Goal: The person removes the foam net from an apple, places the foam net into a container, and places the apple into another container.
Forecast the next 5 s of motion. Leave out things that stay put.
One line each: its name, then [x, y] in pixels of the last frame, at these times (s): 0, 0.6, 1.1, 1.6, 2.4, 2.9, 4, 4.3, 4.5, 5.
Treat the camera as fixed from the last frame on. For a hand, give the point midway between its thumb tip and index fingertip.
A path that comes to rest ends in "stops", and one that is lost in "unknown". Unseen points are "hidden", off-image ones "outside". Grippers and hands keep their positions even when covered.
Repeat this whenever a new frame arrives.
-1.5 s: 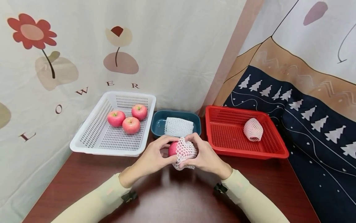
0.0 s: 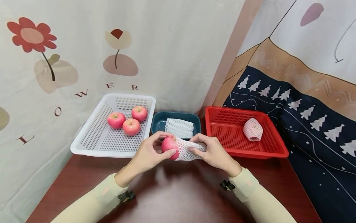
red apple: [171, 147] [169, 146] [167, 146] [166, 149] [166, 150] [167, 151] [167, 151] [165, 148] [164, 146] [159, 140]
white foam net: [187, 150] [189, 148] [193, 143] [193, 129] [183, 122] [179, 120] [176, 129] [176, 129] [178, 128] [180, 128]
left hand: [169, 144] [166, 143] [164, 146] [164, 149] [164, 151] [165, 152] [165, 152] [164, 150] [162, 148] [157, 140]
right hand: [184, 148] [185, 147] [190, 139] [191, 126] [183, 114] [176, 113] [167, 135] [169, 135] [169, 133] [171, 130]

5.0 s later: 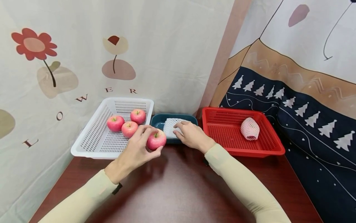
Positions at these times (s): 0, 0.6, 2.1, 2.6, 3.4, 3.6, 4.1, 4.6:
red apple: [156, 140] [152, 134] [137, 129] [131, 128] [131, 135] [131, 137] [132, 140] [132, 142]
left hand: [154, 140] [149, 135] [134, 128] [129, 127] [131, 139] [131, 140] [131, 143] [132, 146]
right hand: [169, 131] [174, 130] [188, 131] [194, 129] [203, 127] [203, 127] [206, 125] [209, 124]

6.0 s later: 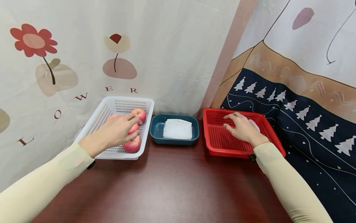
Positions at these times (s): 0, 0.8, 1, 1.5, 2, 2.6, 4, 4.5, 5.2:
red apple: [254, 126] [254, 126] [254, 126] [254, 126] [254, 126] [251, 133] [248, 132] stops
white foam net: [254, 126] [254, 126] [254, 126] [254, 126] [254, 126] [254, 137] [249, 135] [247, 134] [244, 134]
left hand: [134, 128] [143, 131] [146, 132] [154, 135] [165, 137] [176, 138] [203, 141] [208, 140] [208, 137]
right hand: [220, 122] [226, 122] [228, 121] [231, 120] [235, 120] [238, 122] [238, 133] stops

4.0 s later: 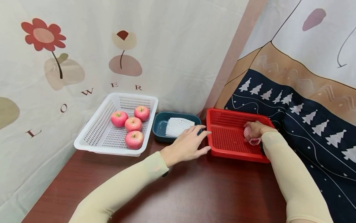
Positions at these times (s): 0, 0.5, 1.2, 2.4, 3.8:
red apple: [252, 133] [251, 133] [250, 133] [250, 133] [241, 131]
white foam net: [253, 135] [251, 134] [249, 135] [249, 135] [240, 134]
right hand: [241, 134] [242, 136] [242, 136] [242, 135] [233, 130]

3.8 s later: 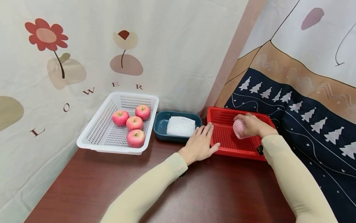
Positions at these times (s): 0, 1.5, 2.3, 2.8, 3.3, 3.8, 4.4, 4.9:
red apple: [241, 128] [232, 130] [226, 132] [222, 135] [215, 139] [206, 146] [199, 151] [195, 154]
white foam net: [241, 129] [232, 131] [226, 133] [222, 136] [215, 140] [206, 146] [199, 151] [195, 154]
right hand: [233, 128] [223, 130] [217, 132] [213, 136] [205, 141] [197, 148] [190, 153] [186, 157]

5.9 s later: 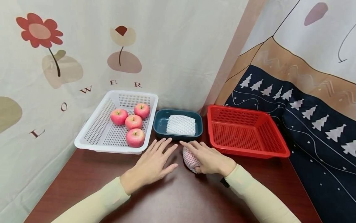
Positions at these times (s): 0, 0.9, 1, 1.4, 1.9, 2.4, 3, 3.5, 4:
red apple: [192, 157] [191, 155] [191, 155] [191, 155] [191, 154] [189, 155] [186, 160] [183, 162] [180, 160]
white foam net: [192, 157] [191, 155] [190, 155] [190, 155] [191, 154] [188, 155] [186, 160] [184, 162] [183, 162]
right hand: [182, 157] [184, 154] [184, 154] [186, 155] [185, 154] [181, 157] [176, 158] [173, 163] [175, 163]

